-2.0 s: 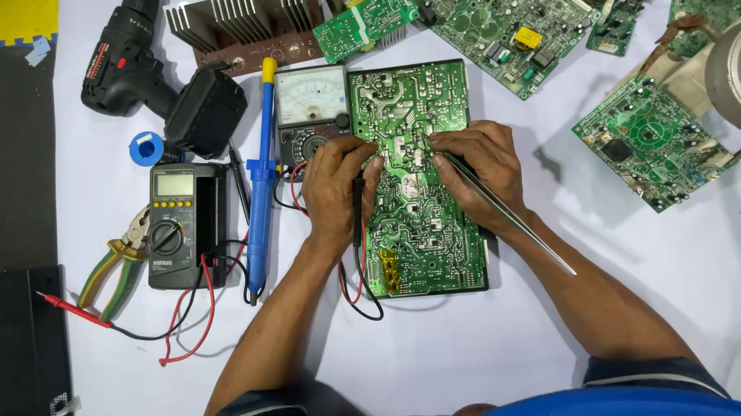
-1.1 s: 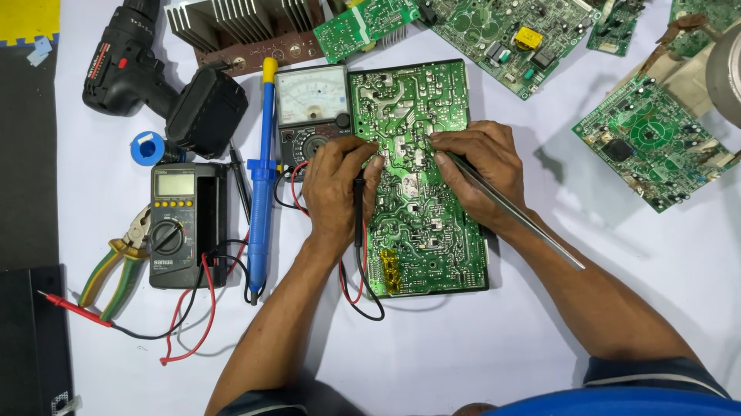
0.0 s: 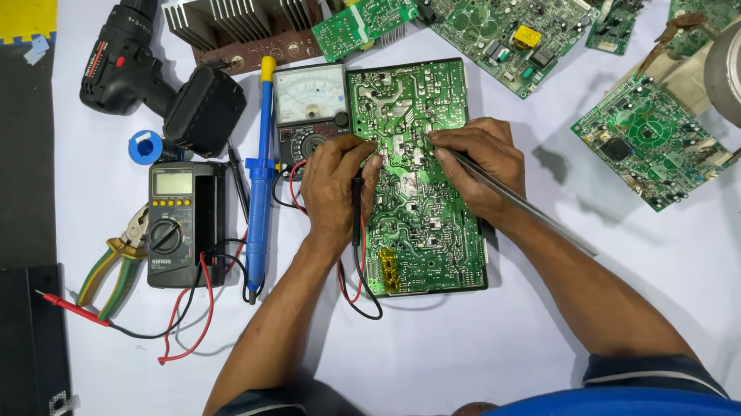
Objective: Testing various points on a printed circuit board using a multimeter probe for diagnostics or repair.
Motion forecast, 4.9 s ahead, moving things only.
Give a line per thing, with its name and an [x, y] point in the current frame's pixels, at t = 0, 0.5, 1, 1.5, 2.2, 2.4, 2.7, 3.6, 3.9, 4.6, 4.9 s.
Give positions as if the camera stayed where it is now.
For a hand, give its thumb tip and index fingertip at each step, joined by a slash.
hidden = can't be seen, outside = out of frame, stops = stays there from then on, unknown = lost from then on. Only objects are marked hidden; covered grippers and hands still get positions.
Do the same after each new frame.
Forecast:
right hand: [438, 147]/[432, 143] [437, 153]/[435, 152] [434, 152]/[430, 146] [435, 159]/[431, 157] [430, 157]/[425, 151] [429, 157]/[426, 152] [433, 158]/[429, 153] [430, 163]/[426, 162] stops

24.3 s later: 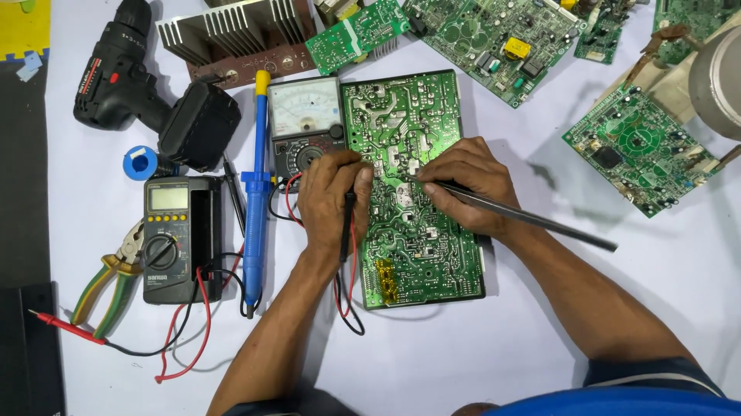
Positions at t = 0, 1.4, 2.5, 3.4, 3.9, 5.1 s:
long metal tweezers: [522, 215] [494, 233] [514, 232] stops
multimeter probes with black and red leads: [347, 220] [340, 202] [354, 200] [349, 197] stops
left hand: [367, 169]/[370, 171] [353, 174]/[361, 161] [368, 172]/[371, 156] [375, 171]/[368, 169] stops
right hand: [422, 183]/[419, 181] [422, 175]/[418, 159] [421, 187]/[415, 183] stops

